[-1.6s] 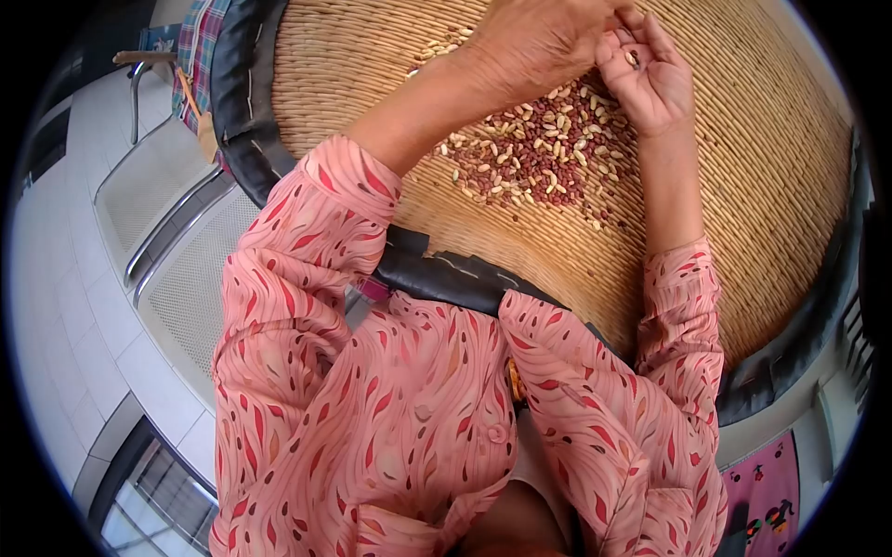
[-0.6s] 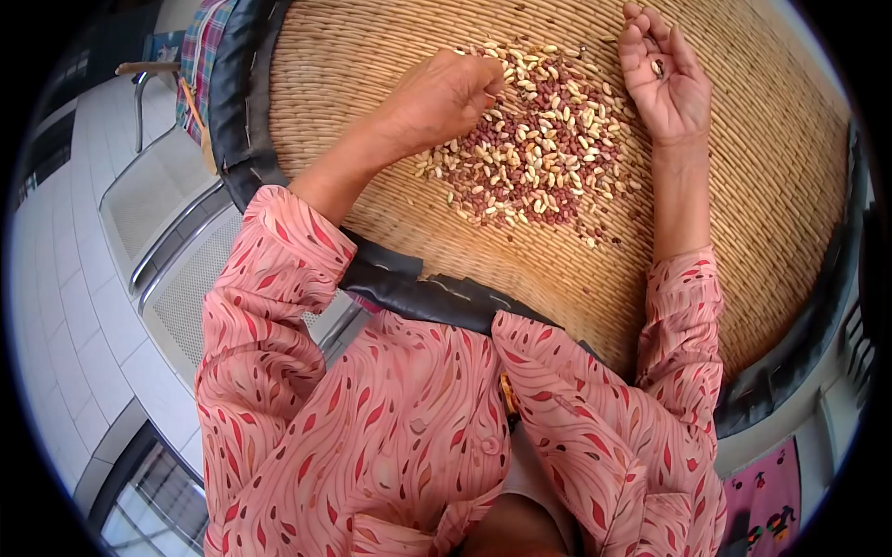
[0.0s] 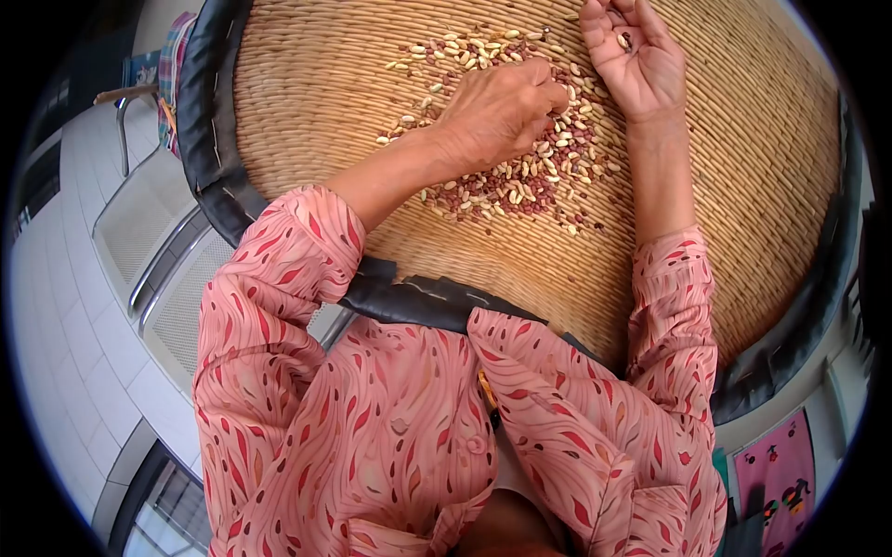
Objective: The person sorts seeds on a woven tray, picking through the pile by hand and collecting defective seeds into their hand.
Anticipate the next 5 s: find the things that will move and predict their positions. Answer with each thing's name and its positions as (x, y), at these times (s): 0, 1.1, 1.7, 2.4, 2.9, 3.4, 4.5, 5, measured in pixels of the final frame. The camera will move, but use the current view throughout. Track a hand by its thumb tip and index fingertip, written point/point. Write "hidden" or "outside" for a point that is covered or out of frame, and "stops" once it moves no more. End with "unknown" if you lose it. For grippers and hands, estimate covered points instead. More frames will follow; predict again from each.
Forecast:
small bunch of defective seeds: (623, 40) (615, 42) (616, 44) (613, 47) (618, 44) (631, 44) (654, 39) (644, 36)
pile of red and cream seeds: (510, 134) (510, 134) (510, 134) (510, 134) (510, 134) (510, 134) (510, 134) (544, 133)
left hand: (545, 122)/(552, 108) (543, 99)/(545, 86) (567, 169)/(576, 159) (571, 157)/(570, 154) (602, 94)/(594, 82) (572, 174)/(580, 169) (441, 150)/(405, 128) (490, 58)/(488, 57)
right hand: (646, 3)/outside (638, 4)/outside outside (629, 3)/outside (636, 3)/outside (649, 1)/outside (676, 9)/(665, 3) (668, 3)/outside

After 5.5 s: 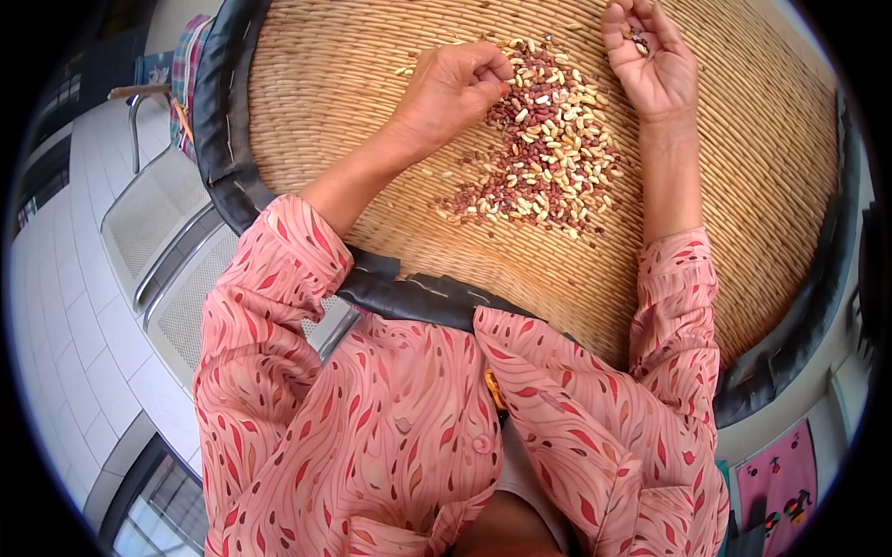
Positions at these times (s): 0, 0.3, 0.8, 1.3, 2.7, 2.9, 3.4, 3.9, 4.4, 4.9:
small bunch of defective seeds: (638, 43) (638, 41) (638, 40) (638, 41) (619, 43) (625, 41) (624, 42) (622, 42) (618, 41) (628, 48)
left hand: (500, 86)/(503, 81) (523, 95)/(532, 82) (521, 86)/(520, 76) (498, 128)/(505, 113) (527, 168)/(552, 163) (501, 72)/(512, 62) (525, 130)/(533, 126) (541, 162)/(554, 151) (551, 102)/(556, 97) (569, 172)/(580, 167)
right hand: (659, 10)/(639, 1) (658, 9)/outside (659, 8)/outside (660, 9)/outside (640, 9)/(616, 0) (647, 10)/(624, 1) (647, 9)/(624, 0) (643, 5)/outside (640, 5)/outside (640, 4)/outside

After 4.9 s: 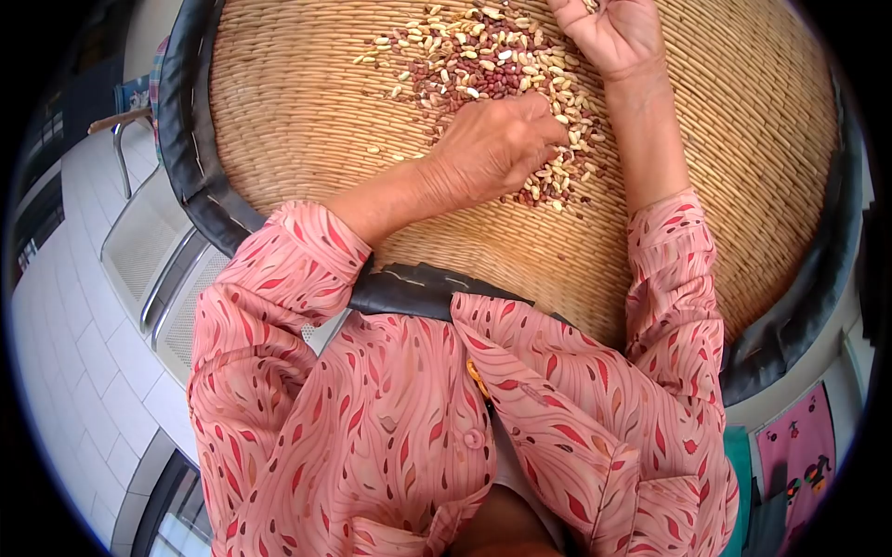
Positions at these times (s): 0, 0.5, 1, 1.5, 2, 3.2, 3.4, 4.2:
small bunch of defective seeds: (592, 4) (591, 11) (584, 5) outside (552, 4) (549, 9) (552, 9) (573, 2)
left hand: (543, 142)/(554, 135) (551, 151)/(555, 127) (558, 150)/(555, 136) (556, 139)/(552, 135) outside (487, 3)/outside outside (447, 14)/(441, 19)

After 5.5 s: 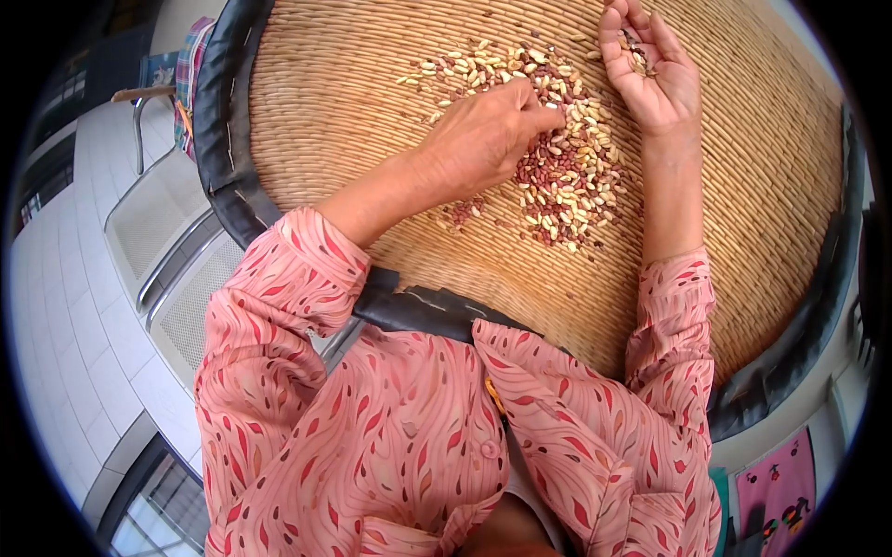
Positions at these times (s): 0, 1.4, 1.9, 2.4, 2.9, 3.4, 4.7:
small bunch of defective seeds: (636, 56) (612, 62) (631, 54) (630, 55) (636, 61) (648, 56) (662, 60)
left hand: (524, 133)/(554, 123) (593, 47)/(598, 32) (569, 155)/(577, 138) (584, 155)/(583, 140) (628, 88)/(632, 81) (594, 156)/(602, 148) (620, 175)/(622, 158)
right hand: (660, 26)/(641, 14) (627, 15)/(599, 8) (653, 16)/(634, 6) (652, 15)/(634, 6) (643, 12)/(620, 5) (669, 18)/(653, 9) (682, 18)/(667, 6)

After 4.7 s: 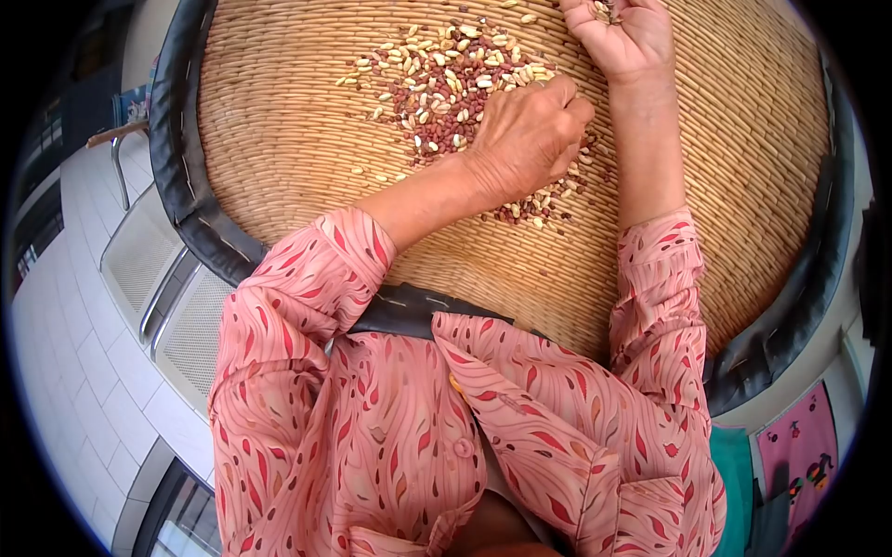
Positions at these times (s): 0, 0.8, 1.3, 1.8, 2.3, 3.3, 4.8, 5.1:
small bunch of defective seeds: (605, 11) outside (599, 5) (510, 18) (653, 6) (615, 17) (619, 26) (614, 19)
left hand: (576, 140)/(575, 121) (599, 139)/(584, 124) (589, 126)/(567, 121) outside (346, 126)/(326, 108) (415, 198)/(394, 214) (486, 154)/(480, 147) outside

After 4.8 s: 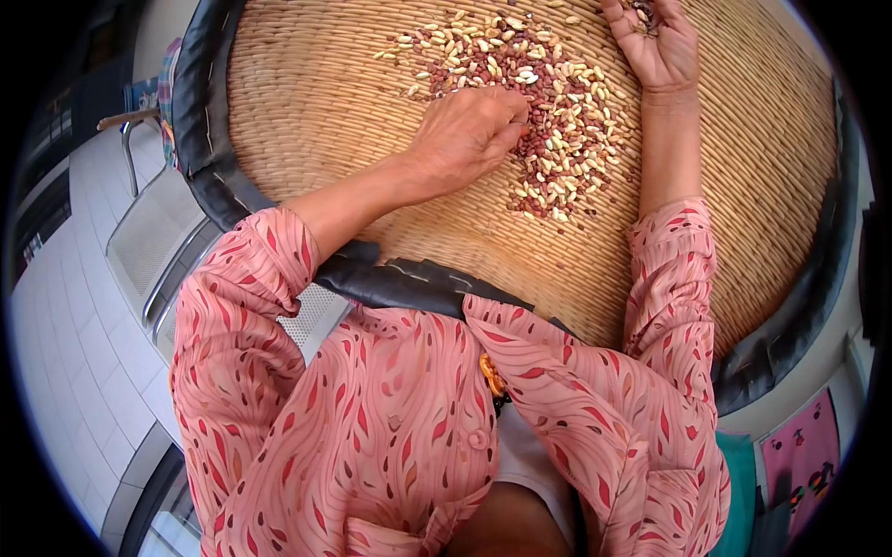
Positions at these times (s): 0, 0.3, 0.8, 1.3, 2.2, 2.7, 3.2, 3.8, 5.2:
left hand: (520, 128)/(514, 122) outside (406, 51)/(403, 43) (447, 49)/(457, 50) (485, 75)/(475, 75) (550, 51)/(544, 38) (547, 73)/(543, 65) (533, 95)/(538, 83) outside

